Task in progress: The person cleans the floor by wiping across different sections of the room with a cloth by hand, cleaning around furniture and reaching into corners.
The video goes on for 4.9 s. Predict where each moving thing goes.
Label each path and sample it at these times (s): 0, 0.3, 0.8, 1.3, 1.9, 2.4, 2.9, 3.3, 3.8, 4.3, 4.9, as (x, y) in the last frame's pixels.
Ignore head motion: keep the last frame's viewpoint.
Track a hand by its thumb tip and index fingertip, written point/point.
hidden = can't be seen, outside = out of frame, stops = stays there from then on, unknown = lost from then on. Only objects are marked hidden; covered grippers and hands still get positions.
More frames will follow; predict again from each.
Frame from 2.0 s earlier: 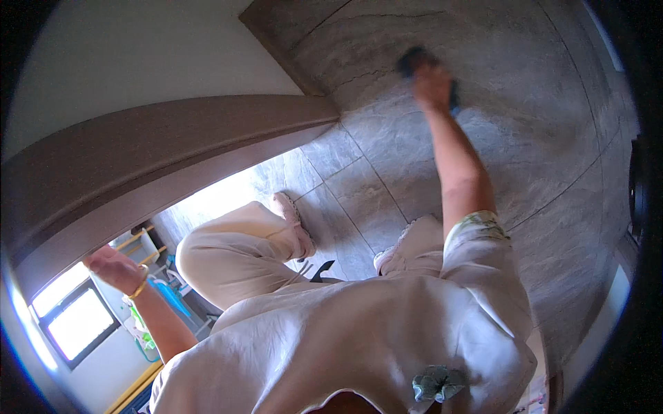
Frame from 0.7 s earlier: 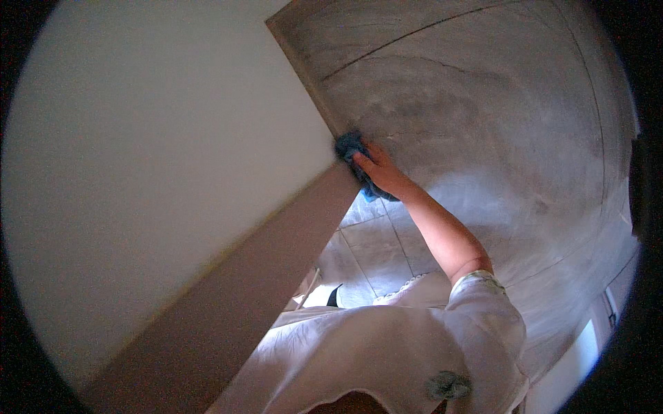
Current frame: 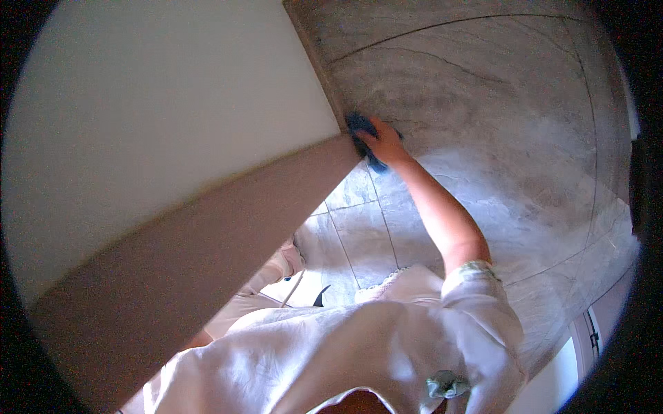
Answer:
blue cleaning cloth: (367, 140) (411, 146) (396, 106) (395, 102) (389, 92) (387, 99) (527, 170) (415, 180) (494, 186) (518, 203) (520, 204)
left hand: (140, 283)/(131, 267) (316, 221)/(304, 202) (385, 206)/(378, 173) (382, 210)/(374, 171) (379, 211)/(374, 173) (376, 212)/(370, 173) (374, 209)/(369, 169) (372, 205)/(372, 166) (379, 209)/(380, 177) (397, 205)/(398, 159) (400, 227)/(396, 171)
right hand: (360, 133)/(363, 116) (395, 149)/(395, 131) (370, 105)/(361, 87) (360, 105)/(353, 93) (366, 105)/(356, 96) (364, 110)/(352, 94) (512, 153)/(531, 144) (405, 181)/(404, 166) (482, 177)/(488, 164) (515, 187)/(525, 177) (514, 212)/(515, 196)

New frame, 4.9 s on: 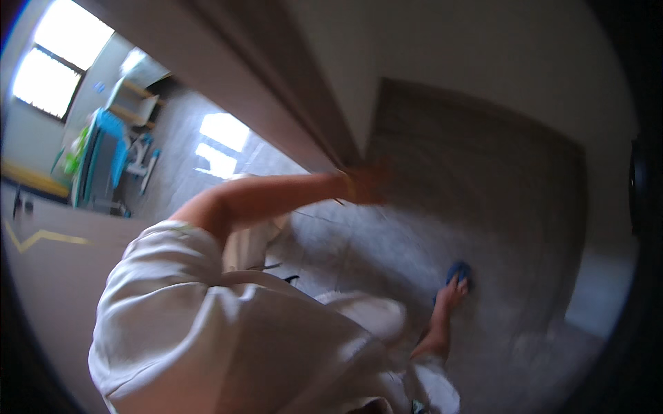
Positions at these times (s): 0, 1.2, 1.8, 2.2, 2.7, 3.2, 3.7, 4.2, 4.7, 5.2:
blue cleaning cloth: (458, 277) (448, 179) (397, 178) (402, 169) (401, 173) (393, 170) (406, 152) (469, 165) (417, 153) (445, 177)
left hand: (384, 201)/(397, 170) (417, 210)/(444, 175) (401, 210)/(390, 194) unknown
right hand: (451, 282)/(455, 270) (452, 186)/(447, 175) (378, 189)/(374, 178) (383, 173)/(382, 162) (385, 174)/(383, 163) (383, 175)/(378, 162) (401, 151)/(397, 137) (460, 155)/(471, 150) (414, 149)/(408, 140) (433, 183)/(435, 171)

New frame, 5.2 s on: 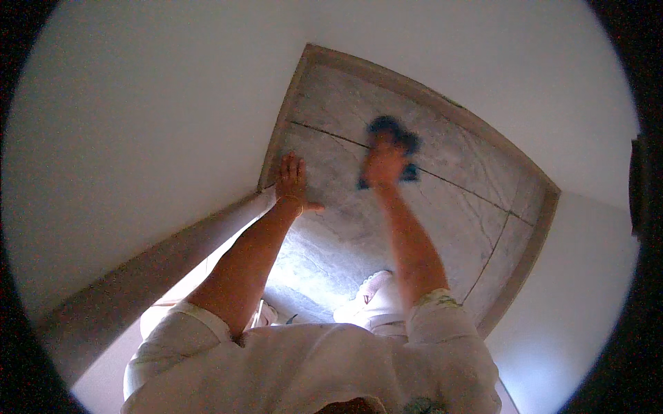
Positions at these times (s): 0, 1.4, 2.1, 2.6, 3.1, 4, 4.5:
blue cleaning cloth: (391, 148) (316, 85) (292, 133) (318, 84) (405, 123) (388, 119) (352, 106)
left hand: (314, 205)/(296, 157) (304, 236)/(296, 197) (312, 228)/(299, 193) (331, 227)/(323, 182) unknown
right hand: (373, 153)/(378, 137) (313, 73)/(325, 64) (292, 120)/(303, 108) (313, 60)/(327, 71) (439, 104)/(428, 104) (372, 108)/(386, 102) (315, 95)/(321, 75)

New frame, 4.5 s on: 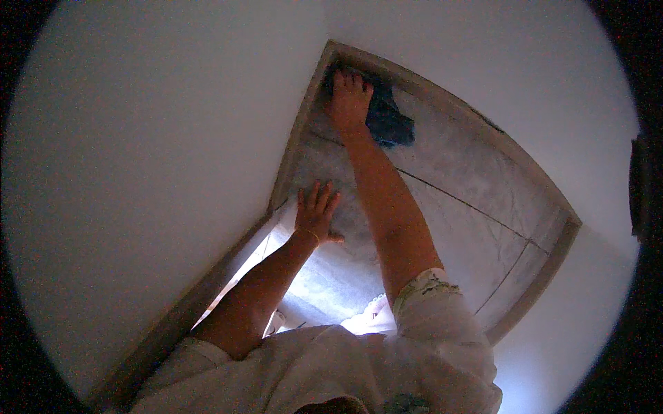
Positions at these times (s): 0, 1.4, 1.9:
blue cleaning cloth: (373, 107) (372, 129) (430, 139)
right hand: (330, 92)/(337, 69) (332, 111)/(331, 97) (418, 129)/(420, 117)

